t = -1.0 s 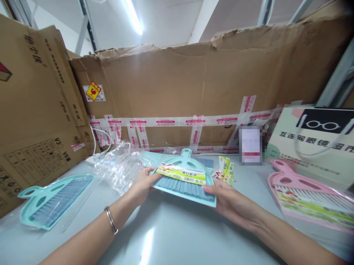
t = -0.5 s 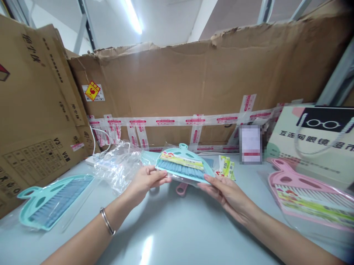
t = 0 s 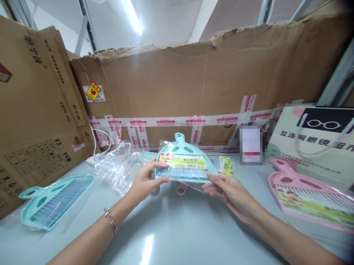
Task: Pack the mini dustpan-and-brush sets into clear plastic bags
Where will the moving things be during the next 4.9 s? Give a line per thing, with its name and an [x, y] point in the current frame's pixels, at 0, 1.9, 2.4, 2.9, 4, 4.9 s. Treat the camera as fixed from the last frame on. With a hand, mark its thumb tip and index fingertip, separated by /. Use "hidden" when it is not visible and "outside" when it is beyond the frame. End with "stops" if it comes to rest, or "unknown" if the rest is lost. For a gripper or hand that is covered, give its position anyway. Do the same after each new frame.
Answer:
bagged teal dustpan-and-brush set: [184, 163] hidden hidden [318, 200] stops
teal dustpan: [148, 158] [148, 158] [148, 158] [157, 163] [187, 189] [159, 161]
left hand: [169, 179]/[168, 168] [163, 171]/[162, 161] [135, 155]/[140, 150] [156, 177]/[152, 181] [154, 169]/[156, 158] [144, 153]/[142, 150]

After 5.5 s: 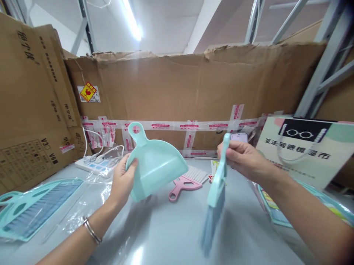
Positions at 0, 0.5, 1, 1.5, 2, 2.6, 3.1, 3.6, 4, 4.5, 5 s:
teal dustpan: [155, 166] [178, 204] [186, 210] [185, 210] [175, 197] [173, 194] [167, 180] [166, 181] [159, 167] [181, 171] [180, 174]
teal brush with blue bristles: [217, 193] [183, 203] [185, 207] [185, 207] [175, 194] [173, 191] [167, 177] [166, 174] [159, 163] [180, 165] [179, 169]
green-yellow label card: [214, 169] [214, 169] [214, 169] [214, 169] [217, 175] [216, 174] [235, 171] [170, 186] [160, 168] [183, 172] [182, 175]
left hand: [139, 159]/[140, 154] [166, 176]/[174, 174] [174, 186]/[178, 178] [174, 186]/[176, 178] [166, 176]/[167, 174] [164, 175]/[164, 170] [155, 166]/[159, 170] [151, 164]/[160, 166] [155, 165]/[151, 158] [143, 157]/[145, 163] [127, 195]/[120, 196]
right hand: [225, 151]/[225, 159] [183, 169]/[193, 179] [182, 169]/[188, 162] [178, 177]/[174, 177] [217, 165]/[219, 161] [218, 164]/[222, 165] [249, 158]/[241, 160] [179, 177]/[188, 177] [182, 176]/[197, 182] [185, 176]/[184, 170] [185, 175]/[185, 169]

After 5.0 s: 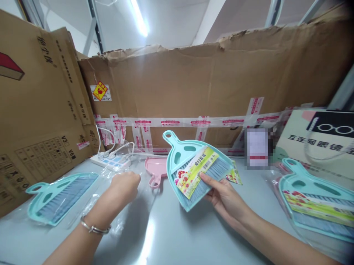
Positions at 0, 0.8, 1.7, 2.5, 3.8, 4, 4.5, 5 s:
teal dustpan: [195, 171] [181, 199] [190, 195] [190, 197] [192, 169] [194, 175] [190, 166] [190, 157]
teal brush with blue bristles: [192, 166] [177, 195] [189, 189] [188, 193] [191, 165] [192, 172] [189, 163] [190, 154]
green-yellow label card: [196, 172] [184, 199] [187, 199] [190, 201] [192, 175] [191, 173] [188, 167] [190, 158]
clear plastic bag: [111, 202] [140, 157] [170, 166] [173, 180] [187, 160] [191, 171] [189, 164] [190, 161]
left hand: [140, 190]/[134, 190] [140, 169]/[143, 170] [177, 183]/[177, 190] [182, 189]/[180, 195] [180, 179]/[172, 162] [178, 173]/[172, 167] [176, 175]/[175, 165] [166, 168]/[163, 149]
right hand: [199, 172]/[197, 166] [188, 194]/[182, 189] [190, 192]/[186, 189] [190, 201]/[186, 191] [206, 166]/[205, 166] [203, 169]/[201, 170] [207, 174]/[204, 168] [206, 164]/[210, 168]

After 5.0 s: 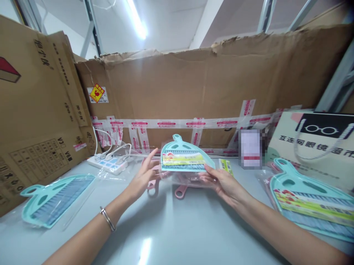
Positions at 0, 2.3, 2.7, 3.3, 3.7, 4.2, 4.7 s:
teal dustpan: [184, 158] hidden [303, 190] [303, 183] stops
teal brush with blue bristles: [184, 155] hidden [302, 186] [305, 182] stops
green-yellow label card: [184, 159] hidden [303, 199] [322, 202] stops
clear plastic bag: [184, 162] hidden [303, 193] [303, 185] stops
pink dustpan: [154, 175] [154, 175] [159, 169] [156, 168] [186, 219] [176, 180] [153, 159]
left hand: [161, 169]/[158, 151] [148, 157]/[146, 154] [161, 177]/[161, 173] [136, 154]/[142, 157] [165, 180]/[171, 177] [162, 169]/[161, 164] [142, 155]/[139, 152]

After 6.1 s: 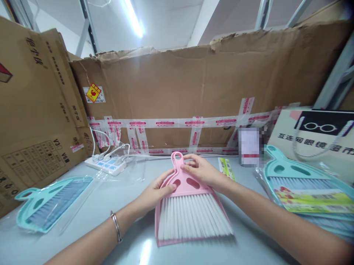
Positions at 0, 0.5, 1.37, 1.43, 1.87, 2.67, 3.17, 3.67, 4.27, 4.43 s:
pink dustpan: [185, 208] [188, 211] [179, 201] [180, 201] [179, 198] [178, 187] [177, 176] [195, 177] [200, 171] [198, 174]
pink brush with white bristles: [188, 199] [188, 202] [178, 195] [179, 195] [178, 192] [177, 180] [175, 171] [193, 173] [198, 167] [195, 170]
green-yellow label card: [226, 169] [226, 169] [226, 169] [226, 169] [221, 173] [181, 188] [177, 180] [193, 179] [200, 173] [198, 177]
clear plastic bag: [121, 172] [121, 172] [121, 172] [121, 172] [121, 172] [121, 172] [121, 172] [124, 170] [140, 170] [141, 172]
left hand: [177, 185]/[176, 170] [179, 184]/[183, 174] [171, 177]/[175, 176] [172, 178]/[175, 177] [171, 179]/[173, 177] [168, 171]/[172, 170] [171, 174]/[166, 164] [147, 169]/[141, 161] [156, 179]/[152, 179] [154, 174]/[151, 178]
right hand: [178, 168]/[180, 163] [176, 172]/[179, 175] [229, 165]/[220, 161] [229, 163]/[221, 158] [225, 165]/[222, 162] [189, 183]/[190, 185] [189, 186]/[185, 180] [194, 184]/[195, 179] [200, 178]/[201, 173] [199, 180]/[200, 174]

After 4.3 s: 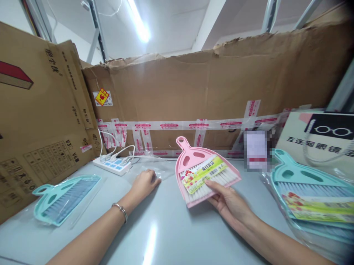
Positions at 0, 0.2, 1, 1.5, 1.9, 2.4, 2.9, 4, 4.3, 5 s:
pink dustpan: [204, 173] [201, 176] [193, 189] [187, 198] [189, 196] [195, 181] [191, 185] [189, 169] [191, 165] [187, 167]
pink brush with white bristles: [201, 169] [199, 172] [190, 185] [185, 194] [187, 192] [192, 176] [189, 180] [189, 166] [190, 163] [187, 163]
green-yellow label card: [203, 174] [200, 178] [193, 187] [188, 194] [188, 192] [196, 181] [190, 186] [190, 169] [193, 166] [187, 170]
clear plastic bag: [145, 171] [146, 172] [145, 171] [157, 156] [173, 160] [181, 161] [187, 171] [189, 170] [191, 169] [187, 167]
left hand: [160, 179]/[156, 179] [158, 175]/[155, 179] [146, 166]/[147, 170] [159, 167]/[163, 170] [176, 179]/[180, 180] [169, 168]/[159, 158] [186, 187]/[175, 168] [175, 180]/[174, 174] [168, 170]/[169, 166] [170, 174]/[167, 161]
right hand: [203, 180]/[205, 175] [203, 182]/[204, 176] [197, 190]/[196, 186] [193, 197]/[189, 193] [192, 194]/[188, 190] [199, 185]/[197, 180] unknown

